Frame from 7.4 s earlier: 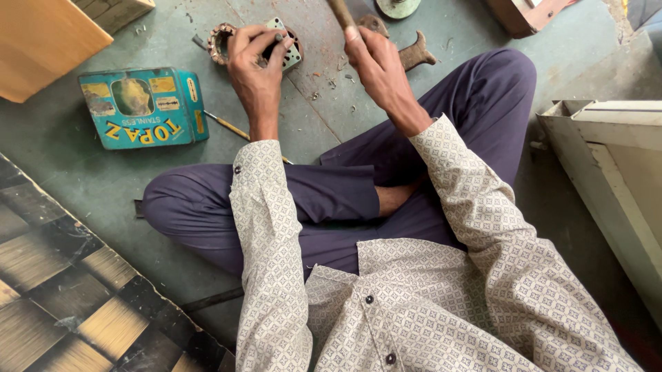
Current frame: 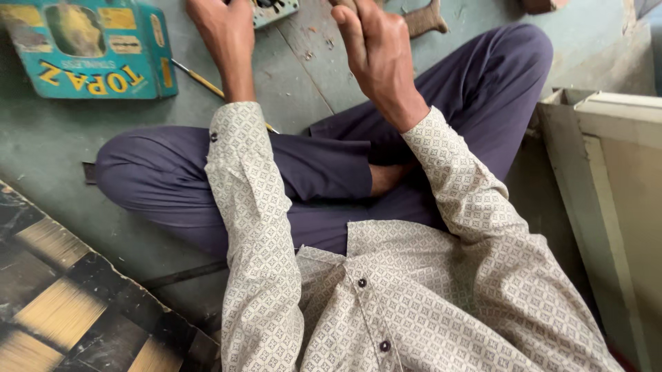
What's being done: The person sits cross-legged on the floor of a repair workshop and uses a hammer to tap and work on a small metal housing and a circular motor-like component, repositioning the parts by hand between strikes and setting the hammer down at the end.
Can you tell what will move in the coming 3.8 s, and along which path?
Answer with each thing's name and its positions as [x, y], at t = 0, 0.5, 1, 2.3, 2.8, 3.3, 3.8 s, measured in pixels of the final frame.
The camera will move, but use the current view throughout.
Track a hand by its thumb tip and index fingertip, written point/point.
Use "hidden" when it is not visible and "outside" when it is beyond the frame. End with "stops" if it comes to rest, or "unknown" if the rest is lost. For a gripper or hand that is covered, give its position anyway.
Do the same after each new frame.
wooden-handled hammer: [350, 12] outside outside outside outside outside outside
square green metal housing: [269, 6] outside outside outside stops
left hand: outside outside outside outside [287, 7]/outside outside outside
right hand: [328, 12]/[348, 27] outside/[359, 28] outside/[336, 14] outside/[360, 15] outside/[361, 13] outside/[361, 17] outside/[349, 27]

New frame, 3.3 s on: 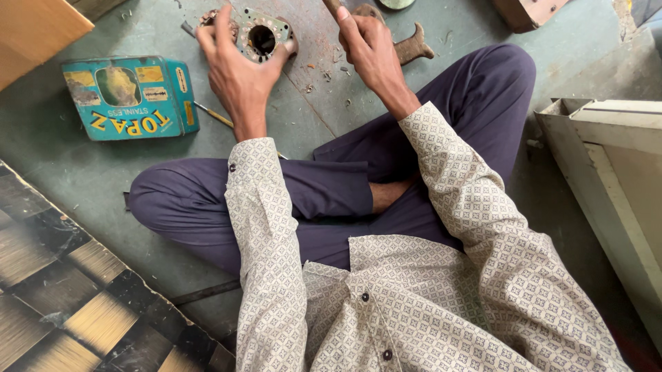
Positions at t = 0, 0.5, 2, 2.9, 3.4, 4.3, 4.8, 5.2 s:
wooden-handled hammer: [337, 10] [327, 25] [334, 32] [333, 35] [321, 47] [323, 66] stops
thin metal punch: hidden [231, 61] [240, 36] [264, 39] [270, 42] hidden hidden hidden
left hand: [280, 41]/[225, 7] [207, 48]/[212, 24] [257, 24]/[249, 19] [279, 39]/[270, 33] [286, 44]/[275, 37] [278, 42]/[267, 35] stops
right hand: [344, 11]/[354, 50] [330, 25]/[343, 61] [338, 34]/[350, 69] [335, 36]/[349, 68] [322, 49]/[337, 76] [315, 68]/[338, 80] [313, 72]/[340, 82] [312, 69]/[336, 74]

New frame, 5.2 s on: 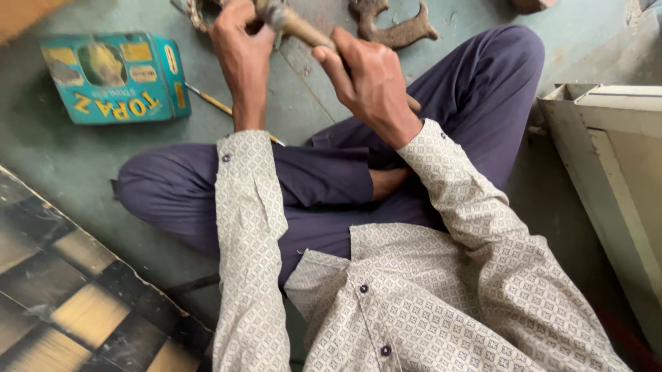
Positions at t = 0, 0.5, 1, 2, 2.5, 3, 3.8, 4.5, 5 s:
wooden-handled hammer: [326, 44] [326, 42] [329, 39] [332, 24] [338, 20] [337, 23] [334, 25] [317, 29] [323, 41]
thin metal punch: hidden hidden [274, 15] [237, 8] [218, 4] outside [260, 8] hidden hidden
left hand: [274, 21]/[263, 14] [277, 20]/[267, 10] [282, 30]/[261, 3] [244, 4]/[220, 5] [259, 14]/outside [258, 5]/outside [274, 10]/[263, 2] [280, 10]/[271, 1] [275, 13]/[268, 10]
right hand: [312, 47]/[337, 54] [315, 49]/[342, 56] [318, 45]/[343, 57] [333, 24]/[354, 53] [337, 21]/[354, 52] [334, 24]/[351, 53] [333, 26]/[350, 57] [313, 30]/[333, 51] [312, 45]/[337, 56]

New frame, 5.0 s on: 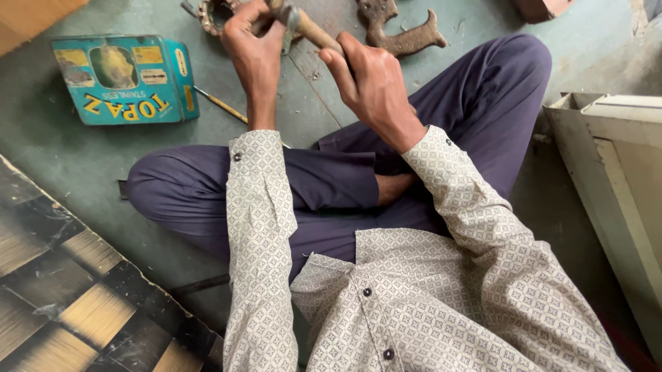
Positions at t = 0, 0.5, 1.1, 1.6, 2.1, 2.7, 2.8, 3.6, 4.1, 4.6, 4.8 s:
wooden-handled hammer: [333, 48] [342, 49] [353, 42] [337, 48] [334, 35] [336, 35] [347, 39] [335, 34] [333, 23] [334, 22] [328, 29]
square green metal housing: [273, 30] [271, 26] [286, 41] [277, 30] [279, 24] stops
left hand: [284, 18]/[278, 15] [284, 19]/[274, 12] [290, 23]/[271, 31] [285, 15]/[265, 18] [290, 10]/[270, 8] [291, 17]/[280, 10] [292, 17]/[275, 4] [289, 24]/outside [289, 16]/[281, 7] [288, 17]/[279, 8] [287, 16]/[276, 9]
right hand: [322, 51]/[346, 62] [325, 50]/[349, 60] [333, 45]/[346, 45] [325, 49]/[351, 57] [330, 40]/[354, 49] [326, 40]/[355, 56] [328, 40]/[351, 53] [326, 33]/[354, 49] [334, 24]/[352, 50] [332, 24]/[353, 49] [325, 32]/[347, 55]

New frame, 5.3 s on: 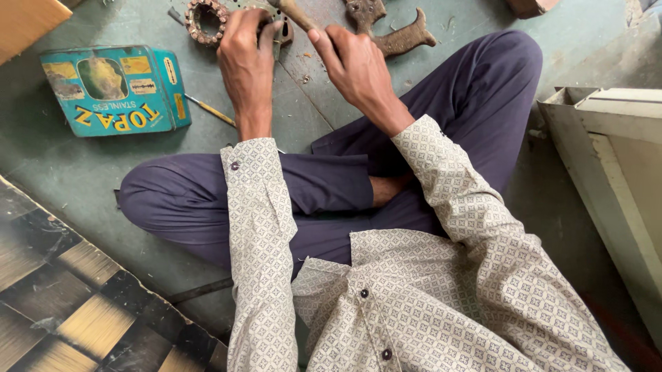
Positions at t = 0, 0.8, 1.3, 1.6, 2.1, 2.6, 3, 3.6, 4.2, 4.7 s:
wooden-handled hammer: [314, 32] [327, 34] [344, 32] [362, 31] [361, 40] [382, 42] [351, 37] [379, 14] [376, 4] [340, 26]
square green metal housing: [269, 31] [261, 30] [265, 22] [262, 20] [257, 18] [257, 17] [256, 16] [257, 16] [262, 20] [263, 23]
left hand: [276, 23]/[264, 15] [240, 16]/[230, 3] [291, 55]/outside [291, 50]/[227, 2] [282, 54]/outside [282, 50]/[219, 1] [277, 53]/outside [279, 51]/[218, 0] [277, 28]/outside [273, 15]/[265, 4]
right hand: [315, 33]/[336, 56] [326, 37]/[347, 58] [334, 41]/[355, 54] [345, 35]/[362, 54] [365, 53]/[374, 63] [359, 45]/[367, 63] [349, 48]/[364, 69] [368, 26]/[377, 57] [382, 12]/[379, 53] [345, 30]/[349, 62]

